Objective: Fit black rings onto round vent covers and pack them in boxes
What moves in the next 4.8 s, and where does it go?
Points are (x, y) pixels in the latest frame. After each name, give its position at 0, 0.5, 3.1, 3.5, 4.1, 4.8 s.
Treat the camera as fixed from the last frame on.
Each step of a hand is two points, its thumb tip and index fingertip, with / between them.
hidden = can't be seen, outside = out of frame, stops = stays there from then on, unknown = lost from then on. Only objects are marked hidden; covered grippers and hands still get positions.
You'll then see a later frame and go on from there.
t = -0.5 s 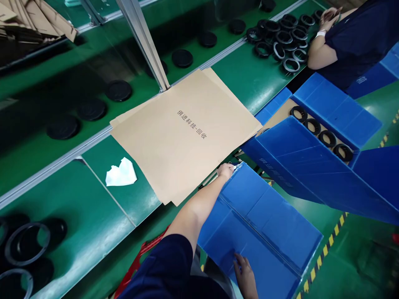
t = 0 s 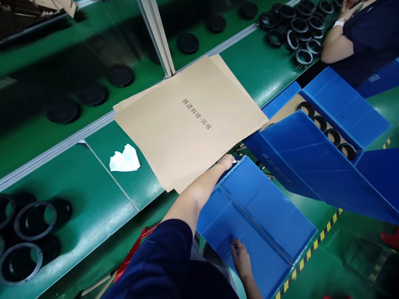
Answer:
blue corrugated plastic box: (256, 224) (256, 225) hidden (264, 240) (255, 232) (257, 245)
silver utility knife: (236, 161) (213, 184) (143, 174) (141, 165) stops
plain brown cardboard sheet: hidden hidden hidden hidden (244, 239) (240, 213)
left hand: (238, 162)/(234, 163) (216, 184)/(213, 186) (143, 173)/(138, 174) (215, 210)/(214, 199) unknown

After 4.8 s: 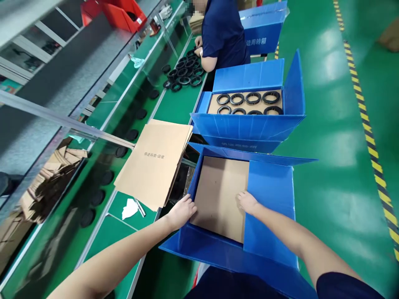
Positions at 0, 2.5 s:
blue corrugated plastic box: (234, 212) (205, 226)
left hand: (190, 212)/(193, 214) (200, 242)/(192, 235)

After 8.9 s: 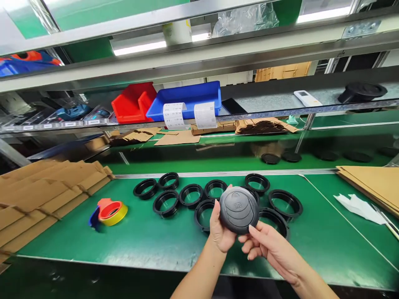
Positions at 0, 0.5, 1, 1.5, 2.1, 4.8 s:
round black vent cover: (239, 209) (249, 238) (252, 230) (249, 221) (274, 215) (293, 195)
round black vent cover: (270, 159) (270, 159) (270, 159) (270, 159) (270, 159) (238, 175)
left hand: (217, 199)/(230, 188) (222, 215)/(240, 208) (229, 212)/(243, 207) (228, 204)/(243, 201) (255, 211)/(260, 205) unknown
right hand: (250, 223)/(245, 230) (267, 239)/(256, 225) (260, 234)/(249, 221) (270, 225)/(254, 214) (268, 231)/(267, 193) (243, 167)/(242, 167)

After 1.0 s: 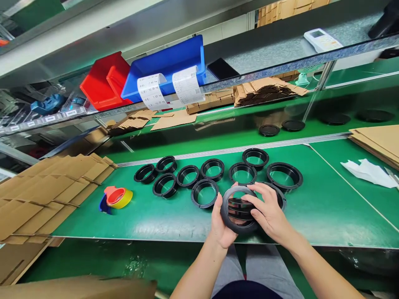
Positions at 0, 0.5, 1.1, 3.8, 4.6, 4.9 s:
round black vent cover: (241, 209) (239, 201) (267, 193) (292, 167) stops
round black vent cover: (269, 130) (269, 130) (269, 130) (229, 156) (232, 202) (235, 202)
left hand: (220, 193)/(236, 185) (219, 185)/(236, 179) (246, 190)/(254, 182) unknown
right hand: (251, 212)/(241, 199) (261, 203)/(246, 192) (261, 207)/(261, 170) (234, 145)/(235, 145) (245, 203)/(237, 192) (253, 202)/(240, 193)

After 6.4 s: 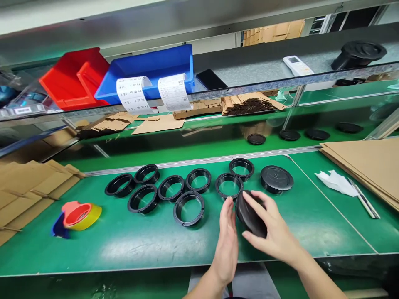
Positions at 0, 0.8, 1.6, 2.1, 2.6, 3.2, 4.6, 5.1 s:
round black vent cover: (256, 139) (256, 139) (240, 136) (210, 203) (229, 228) (228, 226) (244, 169) (244, 169)
round black vent cover: (289, 135) (289, 135) (289, 135) (289, 135) (289, 135) (289, 135) (289, 135) (269, 133)
left hand: (226, 224)/(227, 203) (230, 225)/(230, 214) unknown
right hand: (245, 229)/(244, 195) (243, 216)/(241, 190) (242, 137)/(244, 139) (232, 195)/(228, 200) (236, 220)/(225, 224) (251, 208)/(234, 210) (233, 156)/(234, 145) (274, 130)/(278, 130)

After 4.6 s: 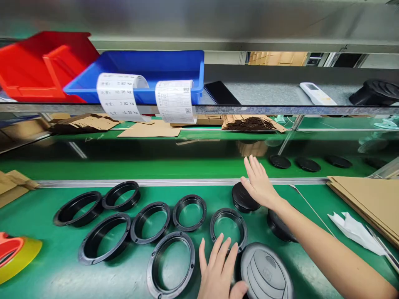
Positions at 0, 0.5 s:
right hand: (238, 185)/(239, 169) (281, 154)/(285, 155)

